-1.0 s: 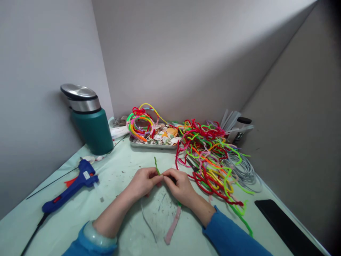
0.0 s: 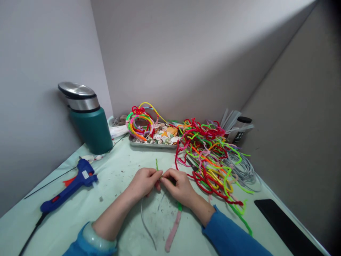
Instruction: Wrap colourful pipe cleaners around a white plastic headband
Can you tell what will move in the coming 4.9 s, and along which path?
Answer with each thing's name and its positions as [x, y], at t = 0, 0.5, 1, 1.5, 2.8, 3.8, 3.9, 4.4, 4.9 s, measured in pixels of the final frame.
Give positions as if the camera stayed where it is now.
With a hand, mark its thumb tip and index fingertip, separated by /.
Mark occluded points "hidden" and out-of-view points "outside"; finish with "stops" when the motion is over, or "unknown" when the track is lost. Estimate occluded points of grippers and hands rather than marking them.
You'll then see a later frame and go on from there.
light green pipe cleaner: [158, 168] [162, 165] [161, 167] [160, 168] [164, 173] [161, 183] [161, 183] [163, 185] [164, 185]
left hand: [164, 171]/[160, 184] [162, 173]/[164, 175] [160, 174]/[167, 174] [160, 174]/[166, 171] [163, 173]/[166, 174] [163, 173]/[160, 177] [163, 173]/[160, 178] [164, 174]/[162, 180] [164, 176]/[163, 173]
right hand: [164, 179]/[163, 182] [166, 174]/[166, 178] [166, 174]/[165, 177] [166, 174]/[165, 176] [168, 174]/[167, 173] [167, 173]/[166, 176] [166, 174]/[165, 176] [166, 175]/[163, 176] [166, 175]/[162, 176]

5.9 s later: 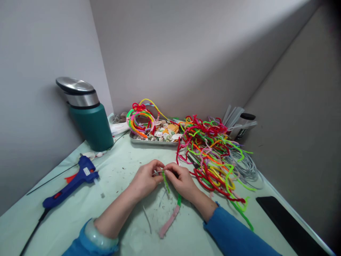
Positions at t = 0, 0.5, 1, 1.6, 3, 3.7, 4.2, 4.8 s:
light green pipe cleaner: [165, 181] [168, 174] [166, 166] [164, 165] [166, 164] [165, 165] [166, 170] [165, 171]
left hand: [163, 176]/[165, 169] [165, 172]/[165, 167] [164, 170]/[163, 172] [163, 171]/[163, 175] [162, 172]/[170, 168] [164, 171]/[168, 169] [164, 171]/[166, 173] [163, 171]/[163, 176]
right hand: [167, 172]/[163, 172] [167, 171]/[164, 171] [166, 175]/[165, 174] [166, 176]/[164, 179] [168, 171]/[167, 172] stops

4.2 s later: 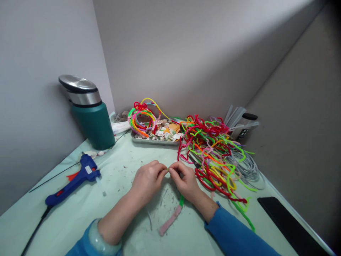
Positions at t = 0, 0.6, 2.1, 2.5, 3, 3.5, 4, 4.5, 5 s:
light green pipe cleaner: [167, 169] [166, 171] [163, 178] [163, 179] [164, 178] [165, 175] [165, 173] [166, 170] [163, 166]

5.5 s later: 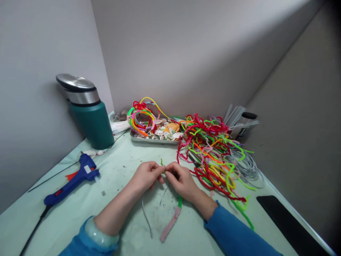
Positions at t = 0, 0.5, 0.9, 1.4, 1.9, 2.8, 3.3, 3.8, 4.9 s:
light green pipe cleaner: [162, 164] [161, 166] [163, 164] [166, 163] [166, 165] [165, 172] [165, 172] [163, 177] [163, 175]
left hand: [168, 166]/[162, 174] [166, 167]/[161, 177] [164, 165]/[162, 170] [161, 170]/[169, 167] [162, 171]/[168, 168] [163, 172]/[165, 174] [165, 170]/[166, 174] [166, 170]/[163, 177] [163, 181]/[164, 176]

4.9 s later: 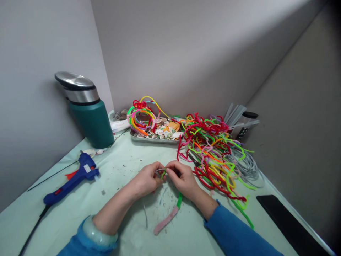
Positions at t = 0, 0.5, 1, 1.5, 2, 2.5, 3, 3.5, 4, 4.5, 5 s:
left hand: [163, 181]/[164, 176] [160, 179]/[163, 176] [165, 175]/[163, 177] [165, 173]/[164, 174] [164, 172]/[164, 171] [165, 170]/[162, 174] [166, 169]/[162, 175] [166, 167]/[162, 176] [165, 166]/[161, 166] [163, 168]/[165, 169] [163, 170]/[169, 170]

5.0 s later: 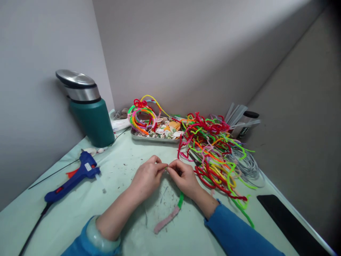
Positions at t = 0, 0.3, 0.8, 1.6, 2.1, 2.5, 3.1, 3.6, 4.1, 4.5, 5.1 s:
left hand: [163, 169]/[170, 170] [164, 170]/[170, 170] [164, 169]/[166, 171] [165, 171]/[165, 168] [163, 173]/[165, 169] [164, 173]/[165, 170] [167, 171]/[166, 172] [168, 170]/[165, 172] [169, 167]/[165, 174] [168, 168]/[163, 174] [165, 167]/[164, 169]

